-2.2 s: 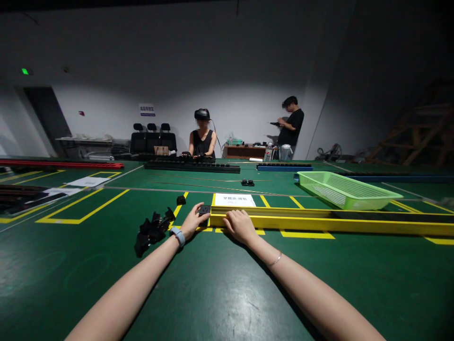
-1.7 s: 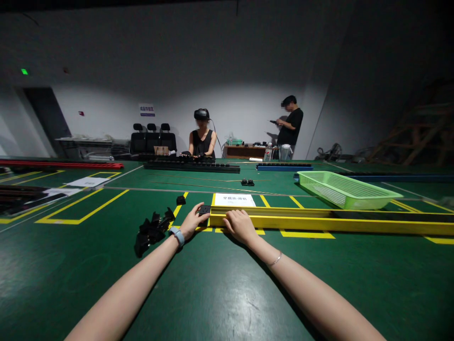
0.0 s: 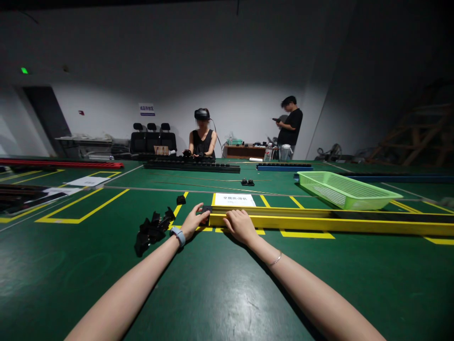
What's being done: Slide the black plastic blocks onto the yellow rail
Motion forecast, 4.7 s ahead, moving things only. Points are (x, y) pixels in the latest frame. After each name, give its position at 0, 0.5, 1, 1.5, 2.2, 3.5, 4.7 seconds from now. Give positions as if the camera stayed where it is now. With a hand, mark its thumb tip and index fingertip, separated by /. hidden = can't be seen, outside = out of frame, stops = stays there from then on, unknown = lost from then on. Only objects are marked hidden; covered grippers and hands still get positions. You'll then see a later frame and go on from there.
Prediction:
black plastic block: (206, 210) (207, 211) (209, 211) (213, 210) (215, 210) (227, 211) (238, 211)
left hand: (209, 211)/(205, 203) (211, 214)/(207, 203) (212, 214)/(208, 204) (212, 214)/(208, 205) (212, 215)/(214, 208) (213, 218)/(216, 214) (213, 218)/(216, 214)
right hand: (226, 219)/(228, 218) (226, 219)/(227, 217) (223, 223)/(217, 214) (221, 228)/(214, 214) (222, 227)/(215, 213) (226, 219)/(223, 216) (224, 222)/(221, 214)

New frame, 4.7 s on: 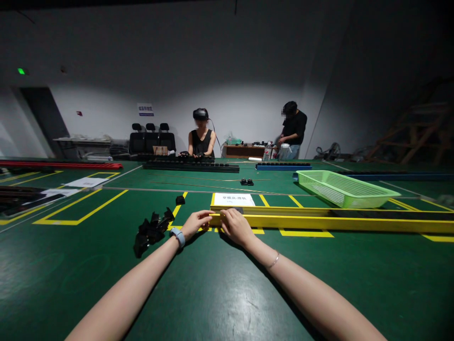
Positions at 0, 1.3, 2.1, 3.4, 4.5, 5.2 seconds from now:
black plastic block: (238, 210) (249, 210) (256, 211) (272, 211) (277, 212) (278, 212)
right hand: (224, 222)/(220, 214) (229, 218)/(231, 209) (238, 220)/(240, 212) (252, 220)/(254, 214) (263, 217)/(264, 220) (265, 220)/(263, 220)

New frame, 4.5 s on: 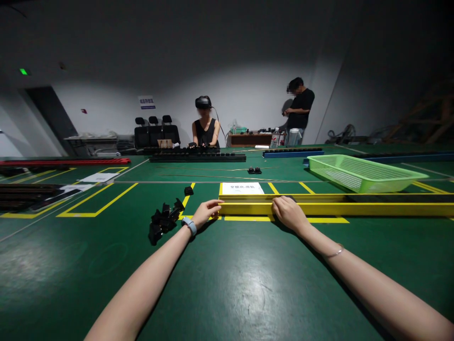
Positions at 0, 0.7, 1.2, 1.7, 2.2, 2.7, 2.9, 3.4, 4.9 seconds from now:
black plastic block: (288, 199) (289, 199) (289, 199) (289, 198) (289, 198) (290, 199) (291, 199) (291, 199) (312, 197)
right hand: (274, 205)/(274, 207) (276, 207)/(273, 207) (277, 207)/(274, 210) (276, 206)/(273, 208) (275, 206)/(272, 206) (274, 204)/(274, 207) (275, 204)/(275, 207) (276, 204)/(276, 208) (295, 200)/(295, 204)

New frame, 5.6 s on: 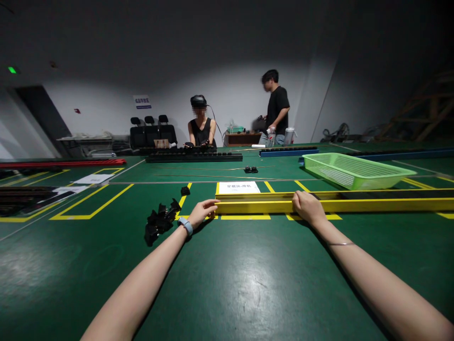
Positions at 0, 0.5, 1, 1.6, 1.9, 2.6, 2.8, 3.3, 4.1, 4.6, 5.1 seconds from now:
black plastic block: (314, 195) (321, 195) (330, 195) (338, 195) (339, 196) (342, 195) (343, 195) hidden hidden hidden hidden
black plastic block: (185, 190) (185, 190) (185, 190) (185, 190) (185, 190) (185, 190) (185, 190) (185, 190) (185, 192) (189, 196) (193, 199)
left hand: (218, 207)/(220, 202) (219, 207)/(221, 202) (219, 207)/(220, 202) (219, 208)/(221, 203) (218, 208)/(220, 202) (217, 207)/(220, 202) (213, 206)/(219, 200) (197, 202)/(192, 198) (200, 200)/(191, 195) (198, 202)/(195, 197) (195, 202)/(196, 201)
right hand: (296, 197)/(297, 202) (302, 196)/(303, 200) (311, 195)/(310, 198) (316, 193)/(317, 196) (317, 193)/(318, 195) (321, 193)/(321, 196) (313, 194)/(313, 197) (297, 197)/(299, 202) stops

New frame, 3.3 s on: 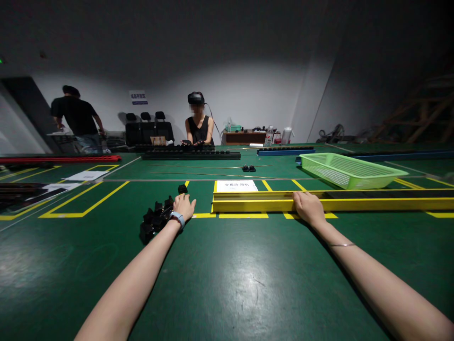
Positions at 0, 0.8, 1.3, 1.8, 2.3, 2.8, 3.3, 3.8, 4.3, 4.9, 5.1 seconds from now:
black plastic block: (182, 189) (182, 189) (186, 194) (190, 197) (190, 197) (195, 200) (194, 197) (195, 197) (206, 198) stops
left hand: (194, 200)/(190, 196) (197, 198)/(188, 193) (195, 200)/(192, 195) (192, 200)/(194, 199) (194, 201)/(193, 196) (194, 194)/(193, 193) (196, 197)/(194, 193) (199, 200)/(194, 193) (210, 196)/(203, 191) stops

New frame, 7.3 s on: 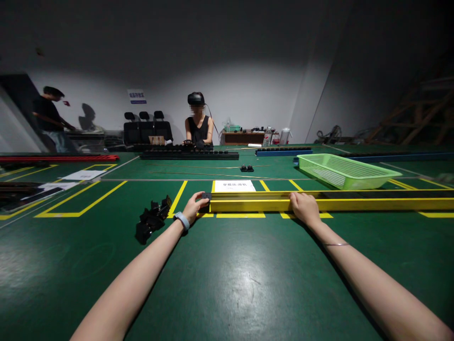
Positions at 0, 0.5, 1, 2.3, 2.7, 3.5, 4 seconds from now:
black plastic block: (206, 198) (207, 197) (211, 196) (215, 196) stops
right hand: (292, 195)/(293, 200) (292, 195)/(293, 200) (292, 196)/(293, 200) (292, 195)/(293, 201) (269, 202)/(266, 200) (204, 214)/(204, 202) (207, 214)/(208, 201)

